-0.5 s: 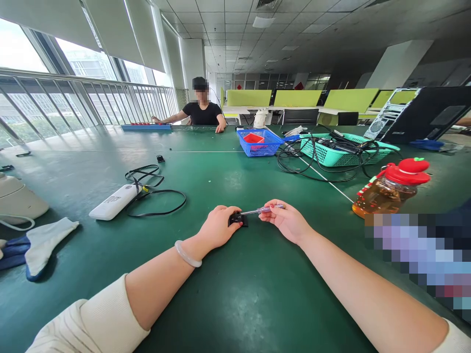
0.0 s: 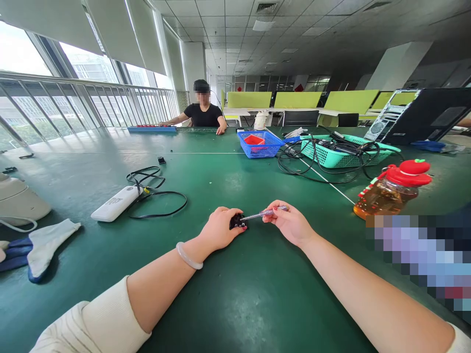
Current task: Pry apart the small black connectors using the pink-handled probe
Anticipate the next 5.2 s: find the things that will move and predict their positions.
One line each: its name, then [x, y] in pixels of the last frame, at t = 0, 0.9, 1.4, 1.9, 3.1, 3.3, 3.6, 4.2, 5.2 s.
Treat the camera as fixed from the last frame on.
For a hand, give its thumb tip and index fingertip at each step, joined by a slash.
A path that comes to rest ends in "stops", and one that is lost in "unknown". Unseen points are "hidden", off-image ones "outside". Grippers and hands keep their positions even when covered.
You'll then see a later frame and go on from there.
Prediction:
pink-handled probe: [266, 213] [270, 213] [272, 214] [273, 213] [266, 211] [265, 212] [266, 222] [256, 232] [254, 230]
black connector insert with metal contacts: hidden [244, 229] [248, 231] [250, 239] stops
right hand: [271, 206]/[270, 209] [274, 203]/[276, 208] [275, 202]/[278, 207] [275, 203]/[276, 210] [265, 208]/[265, 202] [264, 211]/[262, 202] [263, 224]/[258, 217] [254, 235]/[246, 229] [252, 231]/[248, 229]

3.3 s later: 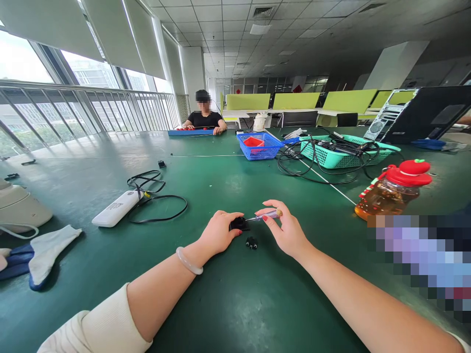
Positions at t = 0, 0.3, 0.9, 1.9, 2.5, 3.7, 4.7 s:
pink-handled probe: [266, 216] [267, 226] [257, 237] [254, 235] [260, 223] [277, 224] [270, 221]
small black connector: [239, 225] [239, 223] [238, 224] [237, 223] [239, 224] [237, 222] [238, 236]
left hand: [240, 231]/[243, 215] [240, 230]/[243, 214] [241, 230]/[244, 216] [240, 230]/[243, 216] [240, 229]/[243, 216] [223, 219]/[230, 215] [251, 249]/[251, 231]
right hand: [264, 214]/[262, 205] [264, 228]/[259, 222] [255, 239]/[246, 234] [253, 236]/[248, 233] [258, 223]/[256, 223] [278, 204]/[278, 210] [273, 206]/[271, 210]

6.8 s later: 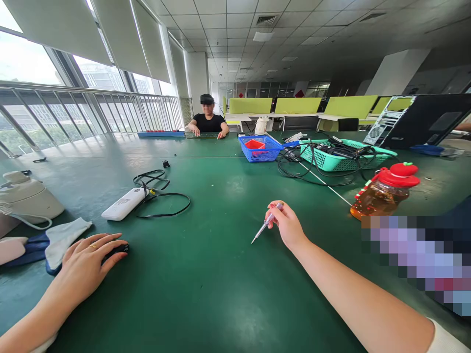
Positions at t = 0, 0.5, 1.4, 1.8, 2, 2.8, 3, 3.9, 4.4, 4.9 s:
small black connector: [118, 250] [102, 251] hidden hidden hidden hidden hidden hidden hidden hidden
small black connector: hidden [116, 247] [116, 247] [116, 247] [116, 247] [116, 247] [121, 243] [118, 245] [205, 240] [242, 226]

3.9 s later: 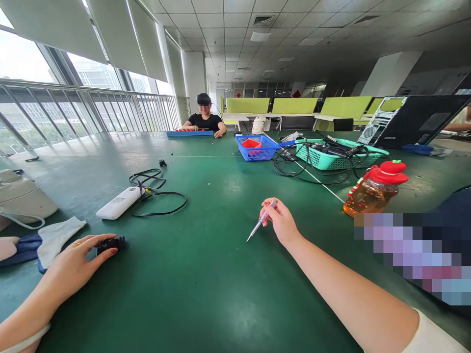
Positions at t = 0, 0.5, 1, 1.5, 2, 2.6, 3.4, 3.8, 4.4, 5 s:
pink-handled probe: [262, 221] [261, 222] [258, 219] [252, 237] [243, 240] [240, 249] [249, 235] [259, 211] stops
small black connector: [112, 244] [200, 238] [237, 224] [234, 222] stops
left hand: [113, 244]/[115, 237] [202, 243]/[205, 232] [242, 230]/[243, 217] [237, 228]/[240, 218] [234, 228]/[240, 215] [234, 227]/[240, 215] stops
right hand: [263, 202]/[264, 206] [262, 204]/[262, 207] [259, 209]/[257, 210] [248, 237]/[244, 237] [241, 244]/[238, 248] [238, 253]/[235, 256] [246, 235]/[243, 239] [263, 203]/[263, 205] [264, 207]/[263, 207] [267, 202]/[267, 204]

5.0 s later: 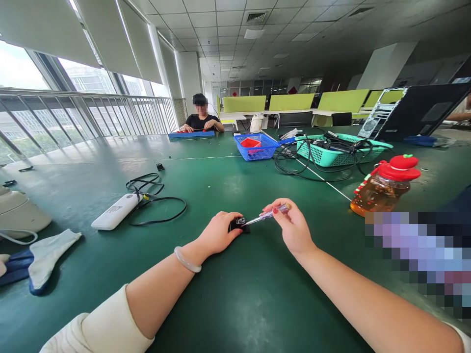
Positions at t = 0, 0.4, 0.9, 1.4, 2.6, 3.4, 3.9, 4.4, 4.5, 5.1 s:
right hand: [273, 206]/[272, 208] [273, 200]/[276, 205] [275, 203]/[276, 204] [272, 207]/[273, 203] [269, 206]/[272, 203] [274, 202]/[274, 202] [274, 202]/[274, 202] [274, 201]/[276, 204] [274, 201]/[277, 205] [264, 220]/[264, 218]

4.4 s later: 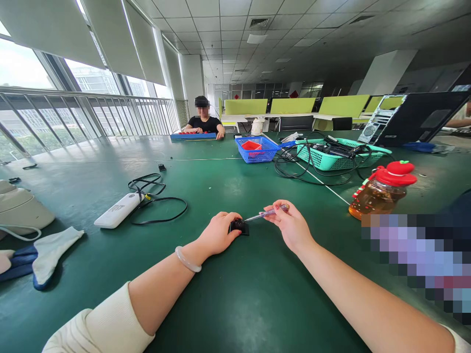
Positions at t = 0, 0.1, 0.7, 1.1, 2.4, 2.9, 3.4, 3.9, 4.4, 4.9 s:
pink-handled probe: [266, 214] [267, 214] [263, 221] [260, 228] [258, 238] [256, 243] [253, 239] [260, 230] [266, 226] [266, 228]
left hand: [239, 231]/[243, 222] [239, 231]/[243, 222] [236, 228]/[240, 219] [232, 225]/[236, 218] [233, 226]/[237, 217] [232, 225]/[236, 217] [232, 225]/[236, 215] [235, 226]/[239, 214] [238, 231]/[241, 218] [239, 232]/[241, 219]
right hand: [273, 204]/[275, 206] [274, 204]/[276, 207] [263, 222]/[264, 220] [256, 232]/[248, 230] [254, 239]/[254, 245] [250, 244]/[251, 249] [248, 241]/[249, 246] [255, 230]/[255, 236] [257, 219]/[259, 229] [257, 220]/[259, 234]

